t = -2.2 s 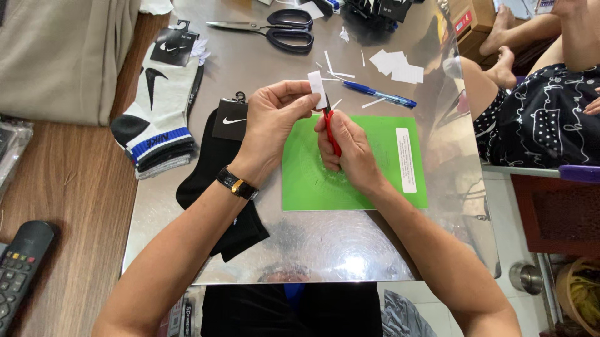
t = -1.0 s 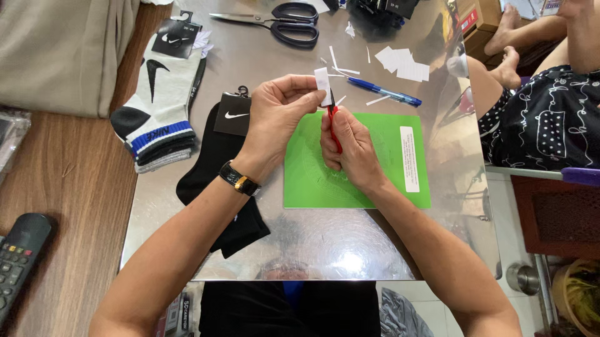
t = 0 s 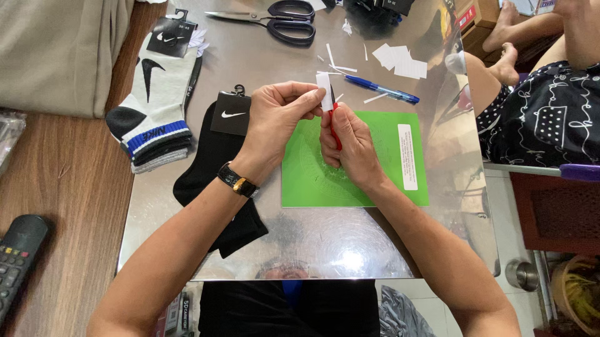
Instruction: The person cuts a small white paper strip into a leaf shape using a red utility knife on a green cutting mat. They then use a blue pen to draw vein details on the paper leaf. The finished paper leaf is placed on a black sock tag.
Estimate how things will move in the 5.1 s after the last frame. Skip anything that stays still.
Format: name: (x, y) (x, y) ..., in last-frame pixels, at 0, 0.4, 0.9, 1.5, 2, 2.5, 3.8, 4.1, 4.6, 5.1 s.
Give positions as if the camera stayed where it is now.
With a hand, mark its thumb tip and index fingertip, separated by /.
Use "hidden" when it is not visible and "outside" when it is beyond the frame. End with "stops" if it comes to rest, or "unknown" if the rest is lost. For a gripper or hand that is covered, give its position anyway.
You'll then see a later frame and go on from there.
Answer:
small white paper piece: (324, 91) (326, 95) (330, 99) (322, 96) (268, 64) (299, 81) (322, 89) stops
red thread snips: (335, 123) (335, 122) (337, 120) (355, 100) (340, 85) (372, 67) (326, 118) (326, 118) (327, 117) (330, 116)
left hand: (320, 93)/(324, 92) (321, 96)/(325, 96) (325, 102)/(329, 101) (317, 98)/(321, 98) (269, 67)/(270, 67) (296, 82)/(300, 81) (315, 91)/(322, 86) stops
right hand: (343, 110)/(326, 128) (345, 109)/(326, 127) (346, 108)/(328, 127) (365, 85)/(346, 98) (342, 68)/(318, 86) (372, 70)/(353, 75) (334, 103)/(315, 118) (333, 104)/(314, 118) (336, 103)/(317, 118) (340, 105)/(321, 120)

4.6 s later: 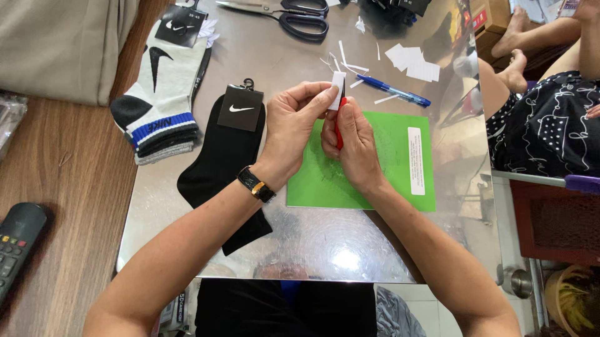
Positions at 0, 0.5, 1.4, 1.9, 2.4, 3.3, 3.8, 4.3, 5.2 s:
small white paper piece: (337, 89) (339, 91) (336, 100) (332, 107) (328, 95) (346, 107) (332, 89) (338, 107) (331, 90)
red thread snips: (340, 120) (344, 119) (348, 119) (349, 119) (379, 98) (379, 111) (361, 118) (379, 105) (351, 123)
left hand: (331, 92)/(338, 88) (332, 94)/(338, 88) (333, 98)/(336, 97) (330, 105)/(334, 103) (328, 103)/(330, 98) (336, 107)/(339, 98) (332, 92)/(333, 97) (341, 112)/(341, 113) (331, 94)/(327, 99)
right hand: (350, 106)/(329, 119) (354, 107)/(333, 122) (358, 110)/(339, 126) (356, 110)/(341, 129) (385, 88)/(351, 112) (355, 110)/(351, 114) (374, 104)/(343, 115) (357, 110)/(352, 110) (357, 113)/(338, 129)

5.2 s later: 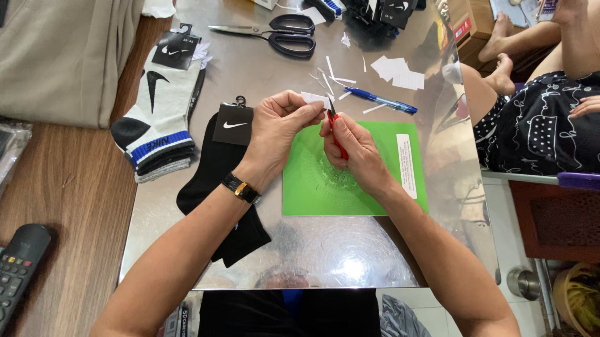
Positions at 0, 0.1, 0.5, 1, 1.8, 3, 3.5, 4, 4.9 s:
small white paper piece: (316, 100) (316, 100) (316, 100) (316, 99) (316, 102) (320, 112) (292, 90) (287, 90) (313, 102)
red thread snips: (337, 129) (337, 129) (337, 129) (337, 128) (337, 126) (336, 122) (370, 110) (333, 88) (354, 70)
left hand: (316, 104)/(313, 109) (315, 103)/(313, 108) (316, 103)/(315, 107) (315, 102)/(314, 106) (316, 105)/(314, 109) (322, 116)/(317, 120) (291, 87)/(292, 95) (290, 88)/(279, 96) (321, 111)/(311, 101)
right hand: (341, 119)/(325, 136) (341, 119)/(325, 136) (341, 120)/(325, 136) (341, 119)/(325, 136) (342, 122)/(330, 139) (343, 125)/(341, 145) (377, 92)/(355, 115) (337, 88)/(330, 106) (319, 103)/(315, 94)

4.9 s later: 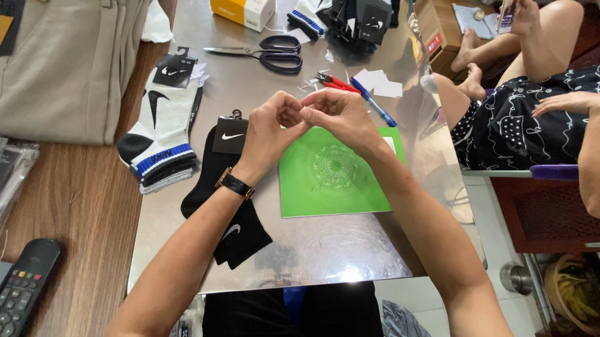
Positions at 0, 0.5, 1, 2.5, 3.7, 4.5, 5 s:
small white paper piece: (302, 113) (315, 118) (318, 118) (320, 153) (334, 208) (348, 259) (350, 261)
blue ballpoint pen: (373, 102) (373, 102) (373, 102) (371, 87) (405, 83) (430, 113) (431, 117)
left hand: (310, 119)/(301, 112) (314, 125)/(317, 113) (316, 131)/(320, 117) (303, 154)/(316, 145) (335, 247)/(326, 219) (348, 272)/(349, 266) (348, 285)/(349, 258)
right hand: (308, 113)/(304, 105) (321, 110)/(316, 107) (324, 118)/(319, 108) (359, 99)/(362, 88) (385, 95)/(392, 88) (392, 94)/(383, 87) (399, 85)/(388, 79)

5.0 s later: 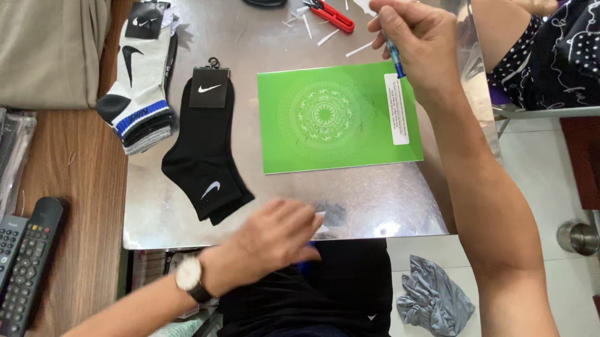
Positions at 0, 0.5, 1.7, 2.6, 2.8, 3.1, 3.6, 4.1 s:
small white paper piece: (320, 223) (311, 139) (301, 117) (299, 155) (296, 147) (292, 135) (294, 128) (292, 129)
blue ballpoint pen: (391, 47) (377, 36) (345, 60) (330, 75) (337, 73) (338, 69) (319, 94) (321, 98)
left hand: (316, 247)/(316, 220) (299, 144)/(303, 132) (294, 156)/(302, 124) (286, 182)/(288, 157) (288, 159)/(289, 154) (281, 128)/(288, 127) (281, 129)/(286, 135) (283, 130)/(289, 139)
right hand: (383, 14)/(372, 8) (389, 43)/(370, 14) (327, 85)/(328, 85) (321, 100)/(323, 95) (325, 97)/(328, 93) (322, 91)/(327, 87) (299, 120)/(304, 104) (301, 120)/(307, 107)

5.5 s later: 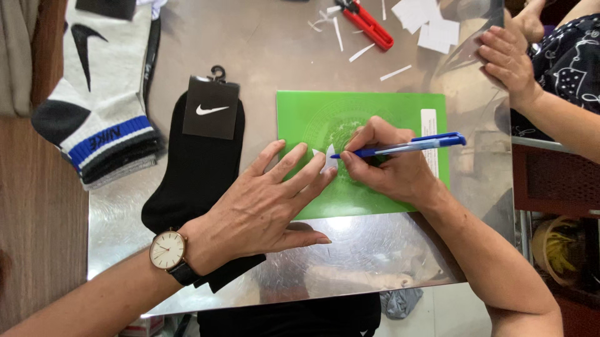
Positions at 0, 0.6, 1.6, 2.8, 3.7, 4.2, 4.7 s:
left hand: (329, 242)/(329, 168) (328, 241)/(328, 166) (328, 241)/(330, 166) (329, 243)/(333, 163) (328, 238)/(330, 164) (306, 224)/(327, 164) (298, 221)/(325, 162)
right hand: (345, 155)/(356, 149) (342, 161)/(356, 150) (346, 150)/(362, 144) (348, 148)/(363, 144) (351, 160)/(364, 154) (349, 169)/(364, 160) (350, 153)/(363, 145)

